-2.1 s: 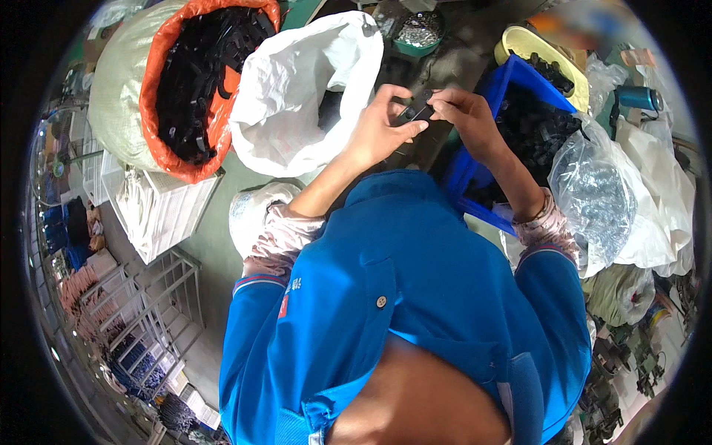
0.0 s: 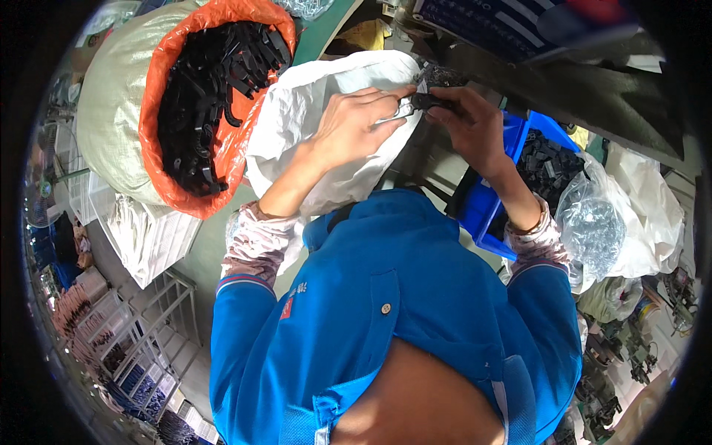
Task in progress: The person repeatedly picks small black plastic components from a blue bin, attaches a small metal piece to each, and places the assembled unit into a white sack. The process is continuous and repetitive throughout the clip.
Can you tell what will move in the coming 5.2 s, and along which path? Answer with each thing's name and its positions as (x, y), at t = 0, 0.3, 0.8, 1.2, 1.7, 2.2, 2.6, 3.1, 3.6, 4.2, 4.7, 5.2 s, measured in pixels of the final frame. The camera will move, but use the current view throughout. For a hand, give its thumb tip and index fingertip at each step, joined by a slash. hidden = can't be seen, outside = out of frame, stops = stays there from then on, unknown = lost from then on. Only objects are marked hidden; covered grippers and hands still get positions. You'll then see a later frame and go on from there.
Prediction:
curved black plastic handle: (398, 109) (406, 80) (402, 79) (397, 78) (350, 119) hidden hidden hidden hidden hidden hidden hidden
curved black plastic handle: hidden hidden hidden hidden hidden hidden (143, 111) (362, 126) (446, 158) (469, 172) (441, 178) (438, 176)
small black plastic slider: hidden hidden hidden hidden hidden hidden hidden hidden hidden (488, 183) (464, 159) (462, 157)
black plastic hinge piece: (436, 103) (436, 79) (445, 83) (438, 83) (386, 126) hidden hidden hidden hidden hidden hidden hidden
left hand: (397, 121)/(385, 116) (397, 96)/(398, 79) (396, 90)/(406, 65) (393, 91)/(389, 76) (345, 126)/(343, 94) (210, 108)/(211, 93) (154, 100)/(144, 104) (342, 107)/(364, 98) (468, 166)/(464, 161) (489, 186)/(490, 171) (453, 153)/(455, 157) (452, 155)/(447, 151)
right hand: (433, 112)/(433, 94) (436, 90)/(438, 75) (437, 89)/(438, 76) (445, 82)/(449, 68) (459, 74)/(458, 66) (462, 75)/(465, 61) (439, 74)/(439, 72) (413, 83)/(414, 78) (505, 166)/(504, 164) (502, 191)/(497, 191) (514, 155)/(515, 147) (480, 170)/(481, 159)

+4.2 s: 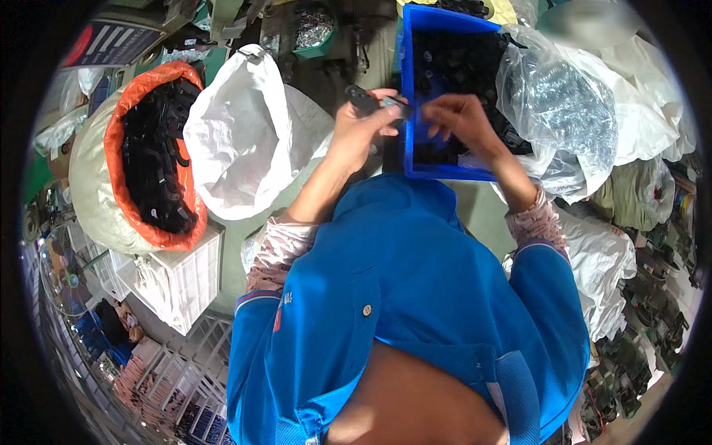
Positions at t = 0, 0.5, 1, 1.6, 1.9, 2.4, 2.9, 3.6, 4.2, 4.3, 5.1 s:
curved black plastic handle: (366, 106) (338, 126) (327, 126) (312, 122) (298, 111) (303, 116) (292, 122) (320, 140) (335, 144) (336, 144) (343, 155)
small black plastic slider: (395, 107) (352, 96) (340, 95) (341, 87) (340, 93) (344, 95) (352, 84) (346, 78) (353, 91) (355, 92) (386, 120)
small metal spring: hidden hidden (354, 91) (337, 100) (329, 103) (329, 104) (338, 90) (335, 92) (347, 106) (349, 107) (400, 121)
left hand: (394, 109)/(393, 94) (335, 97)/(343, 99) (326, 99)/(326, 98) (328, 107)/(333, 100) (325, 110)/(324, 102) (326, 109)/(322, 104) (314, 118)/(300, 112) (320, 123)/(329, 108) (341, 132)/(344, 112) (343, 132)/(346, 113) (340, 129)/(360, 126)
right hand: (428, 110)/(425, 113) (440, 71)/(436, 63) (364, 97)/(357, 86) (344, 108)/(330, 68) (349, 96)/(340, 77) (354, 94)/(344, 85) (363, 79)/(353, 77) (358, 69)/(348, 64) (358, 81)/(352, 78) (360, 81)/(355, 79) (368, 102)/(355, 109)

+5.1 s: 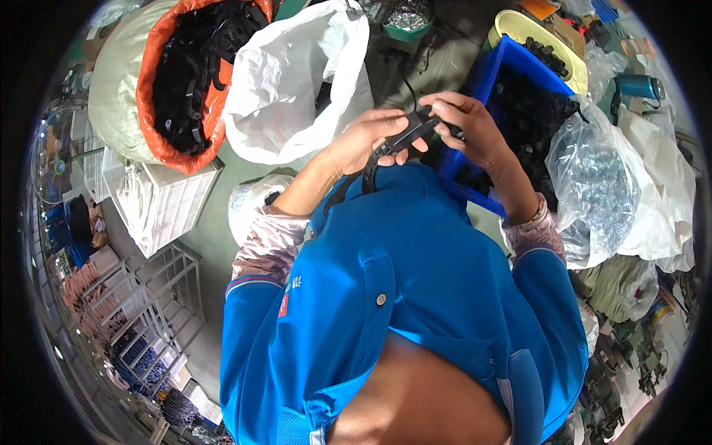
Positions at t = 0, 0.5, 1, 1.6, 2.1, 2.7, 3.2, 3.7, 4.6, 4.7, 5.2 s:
curved black plastic handle: (394, 142) (395, 152) (394, 111) (387, 118) (393, 130) (417, 127) (405, 123) (378, 124) (357, 66) (353, 63) (343, 35)
small black plastic slider: (447, 128) (445, 139) (429, 101) (445, 84) (425, 98) hidden hidden hidden hidden hidden hidden
small metal spring: (459, 135) (452, 150) (423, 111) (429, 87) hidden hidden hidden hidden hidden hidden hidden
black plastic hinge piece: hidden hidden hidden hidden hidden hidden hidden hidden (398, 51) (394, 50) (381, 29)
left hand: (404, 118)/(421, 123) (415, 131)/(424, 149) (420, 116)/(405, 99) (397, 112)/(405, 97) (407, 121)/(417, 106) (421, 133)/(406, 131) (413, 126)/(398, 132) (377, 127)/(363, 138) (361, 82)/(340, 81) (356, 80)/(335, 79) (336, 47)/(346, 19)
right hand: (438, 105)/(422, 106) (434, 113)/(419, 128) (440, 88)/(422, 75) (461, 83)/(452, 73) (437, 93)/(431, 84) (439, 135)/(432, 120) (518, 77)/(516, 70) (540, 51)/(536, 43) (407, 57)/(401, 47) (402, 56)/(396, 45) (383, 39)/(377, 22)

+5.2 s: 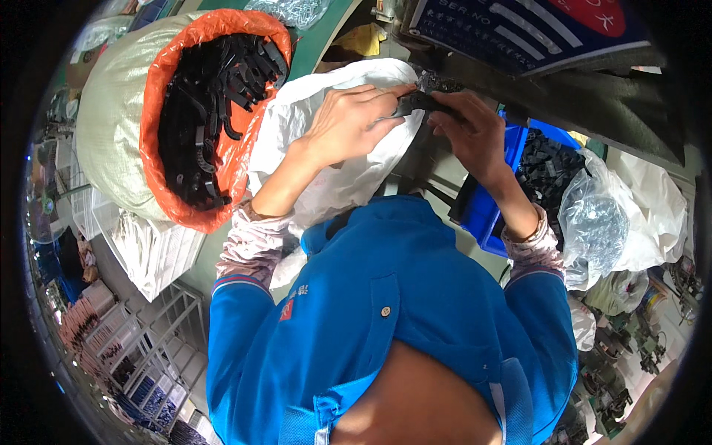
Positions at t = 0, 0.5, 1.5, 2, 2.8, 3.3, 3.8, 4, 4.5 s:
curved black plastic handle: (400, 108) (406, 98) (399, 82) (407, 82) hidden hidden hidden hidden hidden
curved black plastic handle: hidden hidden hidden hidden (199, 141) (192, 149) (406, 158) (451, 161) (476, 164)
black plastic hinge piece: (438, 105) (437, 102) (438, 87) (440, 86) hidden hidden hidden hidden hidden
left hand: (394, 121)/(406, 91) (394, 114)/(402, 96) (388, 93)/(388, 82) (400, 98)/(393, 86) (206, 147)/(192, 140) (200, 124)/(196, 133) (428, 152)/(430, 144) (475, 167)/(475, 158) (498, 167)/(496, 163)
right hand: (439, 116)/(434, 97) (437, 111)/(434, 94) (447, 73)/(448, 57) (460, 83)/(461, 69) (447, 84)/(444, 77) (408, 72)/(404, 77) (518, 160)/(522, 153) (492, 161)/(498, 161) (516, 178)/(512, 173)

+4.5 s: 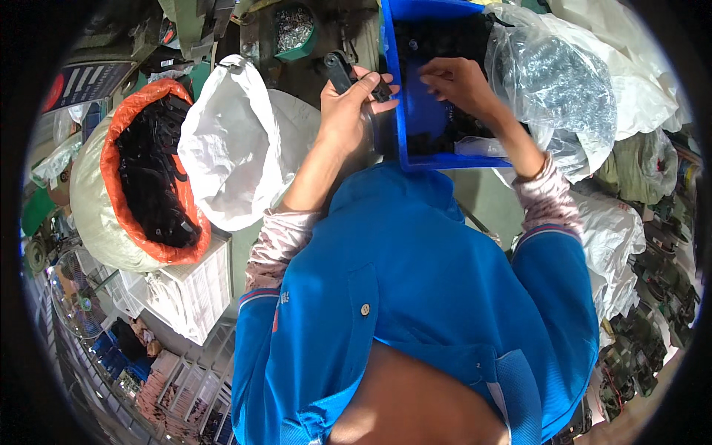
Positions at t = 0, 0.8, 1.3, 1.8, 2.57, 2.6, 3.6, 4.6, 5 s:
curved black plastic handle: (348, 89) (361, 91) (351, 92) (309, 98) (299, 93) (298, 94) (340, 131) (346, 103) (300, 95)
small black plastic slider: (382, 91) (381, 88) (371, 86) (341, 89) (351, 72) (353, 69) (353, 84) hidden hidden
small metal spring: hidden (422, 82) (372, 81) (348, 97) (334, 78) (337, 76) (351, 95) hidden hidden
left hand: (374, 78)/(373, 75) (390, 96)/(383, 81) (380, 100)/(366, 87) (336, 86)/(324, 80) (325, 91)/(319, 83) (324, 92)/(318, 84) (346, 115)/(350, 99) (345, 106)/(333, 119) (313, 102)/(304, 118)
right hand: (425, 79)/(421, 76) (430, 75)/(422, 76) (381, 85)/(372, 78) (358, 91)/(350, 81) (364, 66)/(353, 61) (366, 63)/(354, 60) (359, 72)/(356, 69) outside outside

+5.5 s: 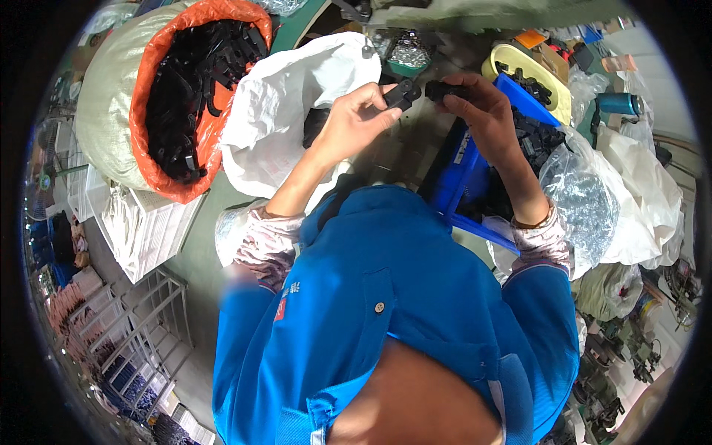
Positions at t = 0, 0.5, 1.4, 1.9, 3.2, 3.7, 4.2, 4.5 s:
curved black plastic handle: (392, 99) (360, 89) (351, 84) (358, 56) (371, 44) hidden hidden hidden
curved black plastic handle: hidden hidden hidden hidden hidden hidden (171, 100) (163, 83)
black plastic hinge piece: (444, 91) (408, 80) (393, 77) (395, 57) (402, 42) hidden hidden hidden
left hand: (397, 116)/(381, 118) (362, 104)/(347, 101) (349, 97)/(332, 96) (348, 67)/(354, 50) (360, 65)/(357, 48) (208, 107)/(198, 99) (174, 108)/(166, 107) (164, 104)/(157, 100)
right hand: (450, 102)/(446, 80) (411, 87)/(406, 67) (391, 84)/(386, 66) (391, 64)/(392, 48) (443, 69)/(445, 56) (435, 61)/(437, 52) (419, 61)/(414, 54) (375, 57)/(373, 50)

